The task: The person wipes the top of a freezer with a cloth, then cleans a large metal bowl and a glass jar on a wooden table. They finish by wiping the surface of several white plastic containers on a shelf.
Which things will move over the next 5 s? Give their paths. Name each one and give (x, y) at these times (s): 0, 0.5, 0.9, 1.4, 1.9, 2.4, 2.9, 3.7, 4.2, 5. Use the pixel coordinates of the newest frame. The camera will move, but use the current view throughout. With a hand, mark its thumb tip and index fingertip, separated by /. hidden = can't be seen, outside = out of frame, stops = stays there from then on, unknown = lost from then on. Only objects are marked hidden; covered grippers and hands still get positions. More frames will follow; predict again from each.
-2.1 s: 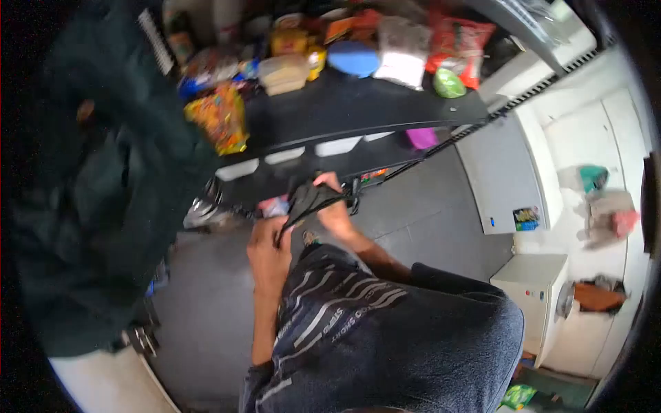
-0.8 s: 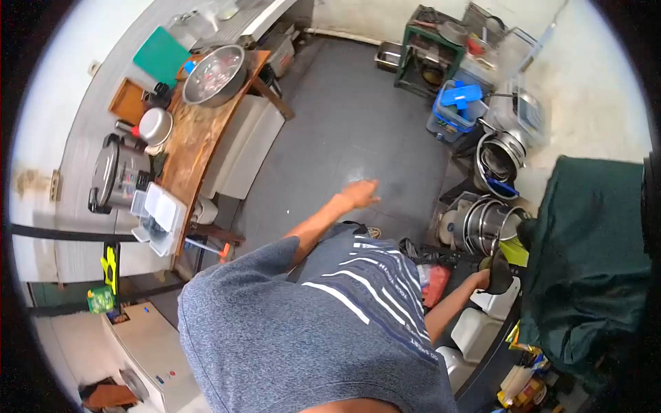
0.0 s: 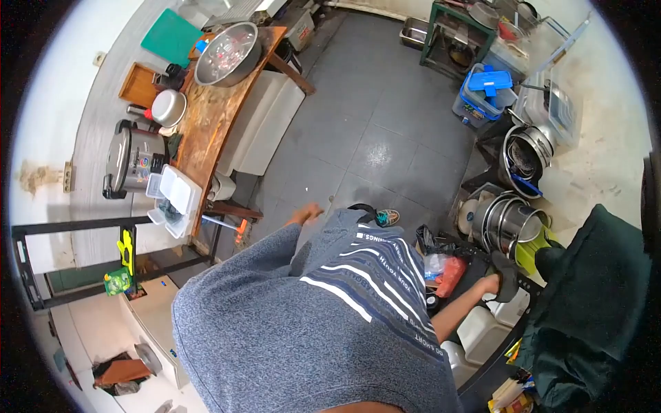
dark grey and olive green cloth: (503, 278) (497, 273) (503, 282) (507, 269) (495, 260) (491, 268) (479, 256) (490, 259) (485, 260) (472, 300)
left hand: (327, 213)/(323, 211) (325, 201)/(321, 206) (310, 235)/(311, 235) (304, 281)/(304, 279) (316, 271)/(312, 270) (300, 272)/(297, 273) (309, 278)/(308, 274) (308, 233)/(307, 238) (298, 245)/(297, 249) (285, 305)/(284, 306)
right hand: (489, 278)/(490, 278) (491, 271)/(491, 274) (506, 271)/(507, 266) (492, 253)/(494, 252) (503, 253)/(508, 253) (496, 258)/(497, 256) (479, 250)/(479, 250) (487, 267)/(486, 265) (488, 263)/(489, 262) (464, 285)/(465, 289)

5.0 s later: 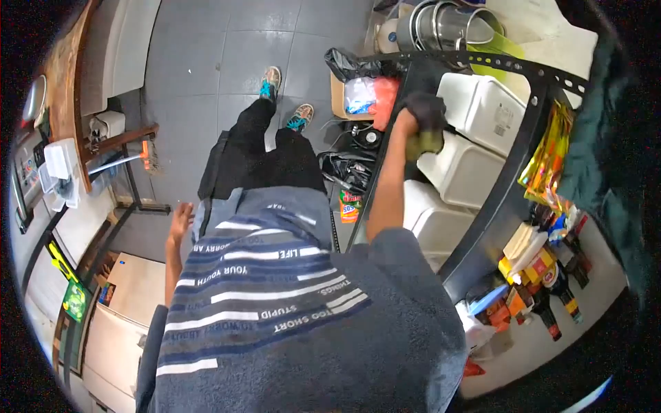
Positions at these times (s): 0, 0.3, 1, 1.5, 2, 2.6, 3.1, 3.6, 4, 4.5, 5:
dark grey and olive green cloth: (426, 122) (417, 96) (402, 149) (402, 154) (373, 209) (362, 226) (363, 200) (368, 198) (360, 220) (369, 198) (348, 201)
left hand: (187, 205)/(190, 207) (188, 215)/(190, 217) (196, 215)/(198, 218) (193, 213)/(196, 212) (182, 193)/(184, 196) (186, 208)/(191, 207) (192, 214)/(197, 217) (195, 210)/(199, 213) (190, 216)/(195, 220) (194, 237)/(195, 230) (221, 179)/(218, 169)
right hand: (408, 103)/(411, 110) (386, 104)/(389, 110) (385, 144)/(386, 148) (393, 137)/(390, 140) (367, 192)/(371, 192) (358, 220)/(361, 218) (359, 203)/(363, 201) (368, 196)/(372, 196) (362, 219)/(364, 221) (368, 190)/(374, 190) (368, 224)/(377, 213)

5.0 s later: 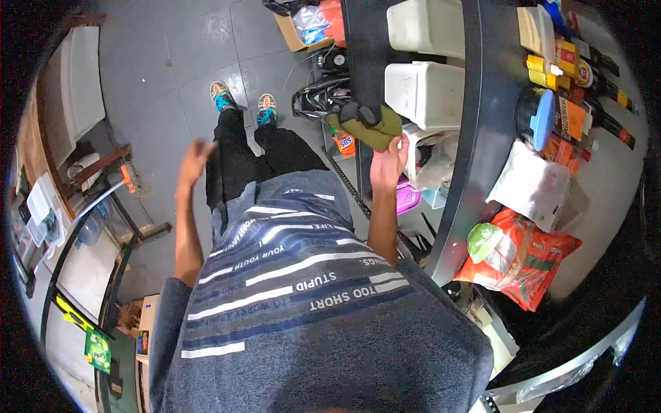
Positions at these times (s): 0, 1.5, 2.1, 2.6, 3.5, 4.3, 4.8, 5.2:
dark grey and olive green cloth: (367, 124) (427, 125) (435, 92) (368, 99) (140, 165) (74, 275) (43, 288) hidden
left hand: (215, 155)/(208, 148) (283, 112)/(282, 97) (219, 145)/(214, 143) (255, 117)/(253, 107) (110, 203)/(111, 181) (88, 305)/(76, 297) (57, 311)/(47, 304) unknown
right hand: (398, 139)/(401, 128) (433, 128)/(446, 124) (413, 84)/(427, 83) (399, 108)/(380, 82) (154, 121)/(114, 141) (52, 255)/(56, 266) unknown

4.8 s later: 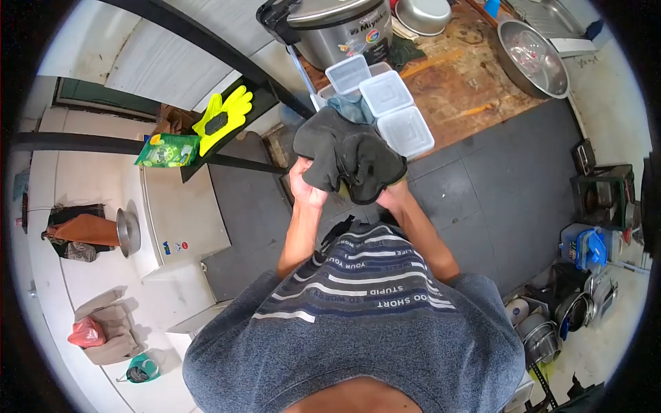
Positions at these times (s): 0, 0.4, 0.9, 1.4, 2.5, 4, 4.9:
dark grey and olive green cloth: (348, 157) (292, 103) (216, 31) (196, 13) (209, 30) (189, 29) outside
left hand: (305, 159)/(312, 135) (258, 98)/(268, 89) (225, 138)/(244, 139) (236, 145)/(250, 149) (245, 144)/(257, 148) (227, 134)/(241, 137) (220, 141)/(237, 148)
right hand: (379, 149)/(361, 138) (278, 109)/(279, 88) (205, 35)/(208, 32) (186, 26)/(187, 19) (193, 40)/(200, 24) (182, 25)/(179, 17) outside

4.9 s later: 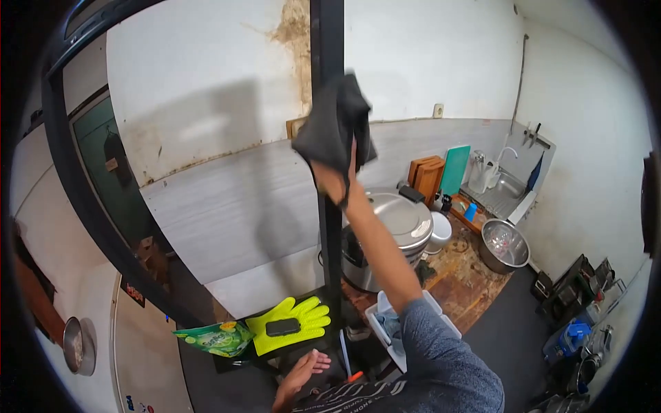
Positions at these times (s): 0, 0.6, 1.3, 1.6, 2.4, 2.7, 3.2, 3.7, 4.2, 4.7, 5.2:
dark grey and olive green cloth: (336, 124) (329, 244) (444, 267) (452, 254) (426, 210) (461, 213) (393, 203) (399, 200) (415, 208) (512, 296) (463, 274)
left hand: (313, 350)/(326, 358) (341, 350)/(348, 354) (376, 330)/(384, 336) (410, 267)/(413, 271) (419, 203)/(413, 202) (406, 217)/(394, 211) (381, 214)/(372, 215) (380, 214)/(371, 216) (382, 208)/(375, 211) (453, 313)/(448, 310) (478, 328)/(471, 326)
right hand: (319, 132)/(321, 115) (332, 233)/(332, 223) (429, 261)/(441, 247) (455, 250)/(455, 237) (432, 197)/(426, 199) (459, 197)/(452, 194) (380, 198)/(381, 202) (374, 199)/(382, 196) (431, 208)/(425, 204) (507, 287)/(507, 279) (471, 270)/(467, 272)

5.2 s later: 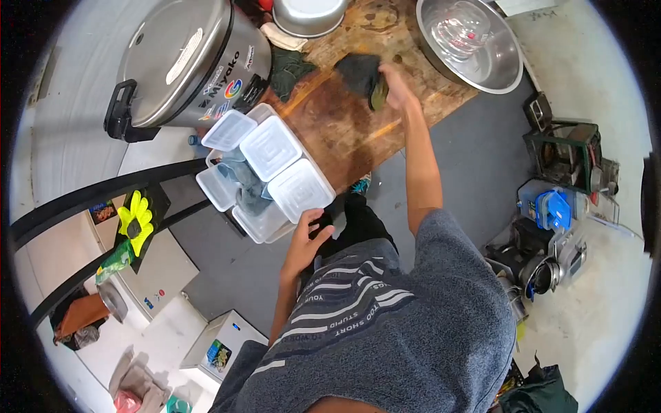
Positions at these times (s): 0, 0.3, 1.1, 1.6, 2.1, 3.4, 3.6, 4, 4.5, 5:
dark grey and olive green cloth: (362, 77) (335, 210) (367, 231) (415, 258) (444, 245) (386, 281) (300, 325) (246, 364) (219, 368) (214, 382)
left hand: (330, 224)/(324, 211) (342, 215)/(333, 193) (344, 224)/(344, 212) (376, 242)/(376, 238) (422, 247)/(420, 229) (358, 321)/(346, 297) (292, 359)/(285, 341) (253, 372)/(252, 360) (220, 384)/(215, 379) (220, 391)/(217, 388)
right hand: (380, 74)/(374, 73) (342, 200)/(339, 198) (396, 229)/(385, 214) (423, 256)/(414, 240) (473, 251)/(466, 227) (392, 283)/(385, 262) (317, 309)/(306, 296) (242, 368)/(240, 368) (212, 356)/(215, 353) (203, 374)/(203, 374)

